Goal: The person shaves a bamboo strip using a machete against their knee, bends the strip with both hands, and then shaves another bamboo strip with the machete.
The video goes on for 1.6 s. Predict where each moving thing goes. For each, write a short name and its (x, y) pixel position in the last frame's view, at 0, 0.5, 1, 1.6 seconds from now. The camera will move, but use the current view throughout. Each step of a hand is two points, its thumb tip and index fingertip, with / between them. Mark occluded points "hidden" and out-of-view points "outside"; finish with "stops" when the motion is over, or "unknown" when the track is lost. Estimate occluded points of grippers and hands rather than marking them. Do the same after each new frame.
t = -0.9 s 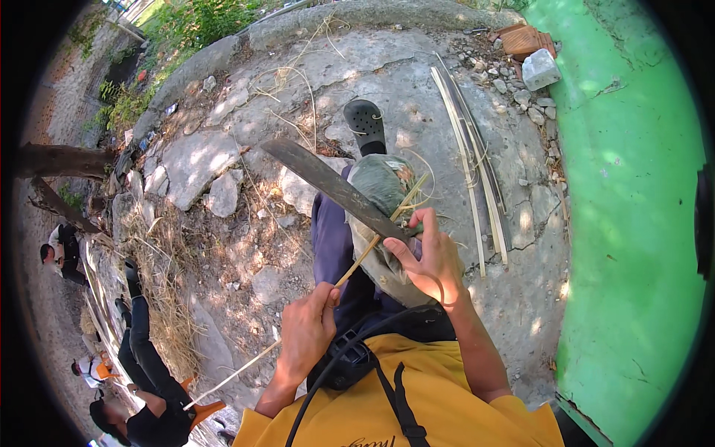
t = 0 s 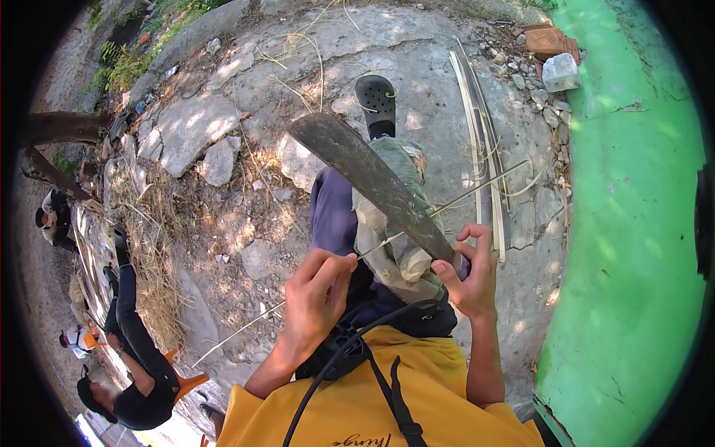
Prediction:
machete with dark blade: (378, 187) (355, 204) (335, 200) (338, 187)
thin bamboo strip: (366, 253) (379, 243) (392, 219) (374, 240)
left hand: (343, 262)/(349, 258) (376, 248)/(372, 246) (366, 238)/(364, 251) (376, 241)/(363, 273)
right hand: (430, 259)/(462, 235) (413, 260)/(444, 234) (388, 255)/(421, 224) (382, 246)/(417, 220)

